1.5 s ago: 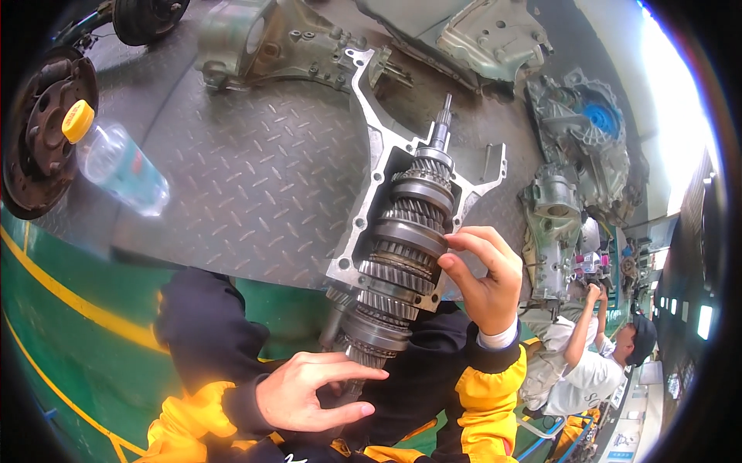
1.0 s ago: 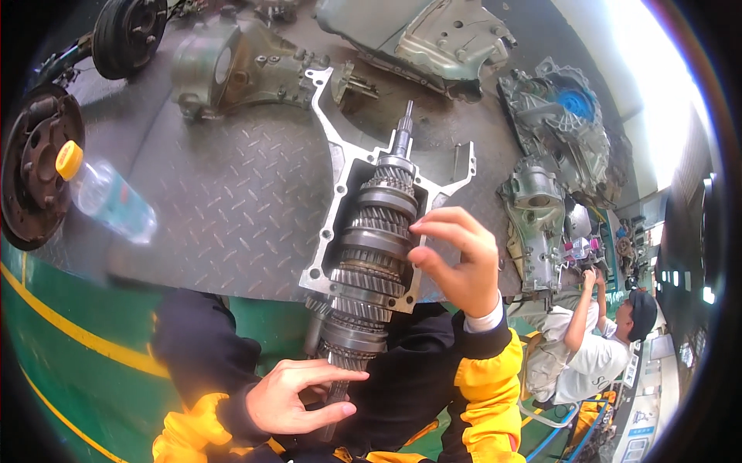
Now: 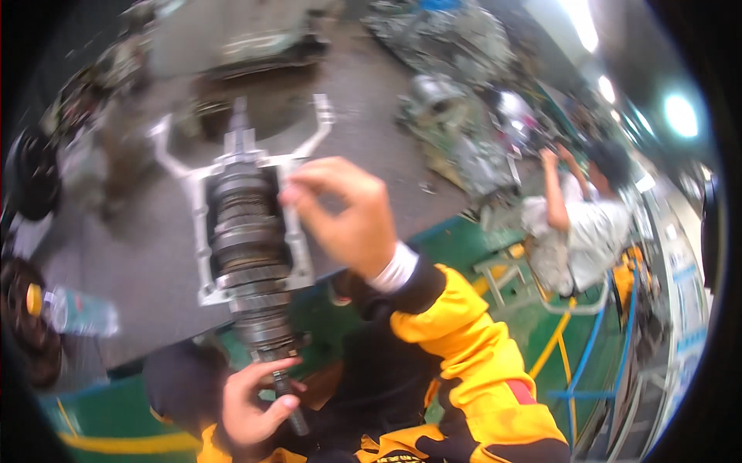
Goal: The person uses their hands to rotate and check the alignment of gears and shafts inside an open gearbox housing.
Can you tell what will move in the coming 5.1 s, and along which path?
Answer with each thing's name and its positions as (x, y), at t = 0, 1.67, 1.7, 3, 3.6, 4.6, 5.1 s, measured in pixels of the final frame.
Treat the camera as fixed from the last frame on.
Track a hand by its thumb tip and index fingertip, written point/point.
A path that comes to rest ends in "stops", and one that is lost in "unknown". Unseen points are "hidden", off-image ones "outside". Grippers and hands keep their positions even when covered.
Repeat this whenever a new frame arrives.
steel gear shaft assembly: (250, 255) (269, 259) (268, 259) (248, 268) (251, 305) (225, 367) (220, 334)
left hand: (296, 399)/(290, 361) (314, 420)/(305, 372) (314, 420)/(305, 373) (300, 418)/(297, 375) (292, 439)/(301, 386) (285, 458)/(292, 438) (279, 425)/(288, 409)
right hand: (286, 202)/(292, 185) (317, 434)/(303, 415) (316, 433)/(302, 415) (302, 383)/(294, 414) (267, 431)/(297, 438) (272, 422)/(301, 429) (266, 424)/(293, 431)

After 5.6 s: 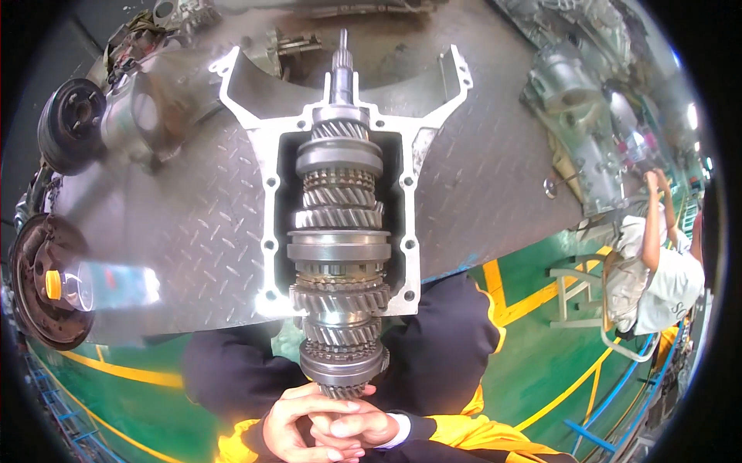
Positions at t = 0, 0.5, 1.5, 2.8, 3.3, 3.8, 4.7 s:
steel gear shaft assembly: (340, 264) (357, 256) (294, 237) (366, 255) (372, 252) (373, 248) (358, 262)
left hand: (347, 437)/(353, 403) (338, 436)/(327, 395) (283, 402)/(280, 365) (319, 412)/(331, 386) (338, 430)/(337, 386) (353, 445)/(342, 389) (347, 444)/(337, 388)
right hand: (333, 424)/(338, 436) (362, 434)/(338, 436) (303, 407)/(310, 424) (339, 413)/(355, 425) (367, 420)/(377, 422) (384, 413)/(383, 419) (385, 403)/(371, 422)

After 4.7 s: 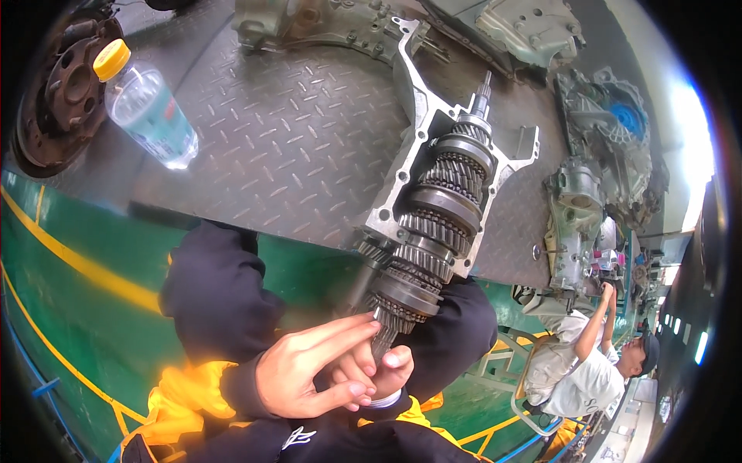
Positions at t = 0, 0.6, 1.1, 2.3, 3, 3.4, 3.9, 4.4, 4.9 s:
steel gear shaft assembly: (436, 222) (420, 218) (384, 211) (366, 194) (362, 195) (349, 187) (412, 225) (428, 219) (428, 219)
left hand: (360, 387)/(370, 325) (346, 323)/(351, 302) (341, 318)/(342, 298) (328, 292)/(309, 264) (343, 291)/(311, 269) (323, 299)/(295, 253) (352, 322)/(350, 276) (359, 318)/(361, 274) (362, 317)/(365, 273)
right hand: (398, 354)/(375, 373) (384, 328)/(413, 314) (369, 330)/(401, 312) (297, 401)/(293, 355) (291, 393)/(287, 381) (292, 399)/(289, 386) (333, 413)/(328, 388) (365, 399)/(333, 369) (370, 391)/(337, 378)

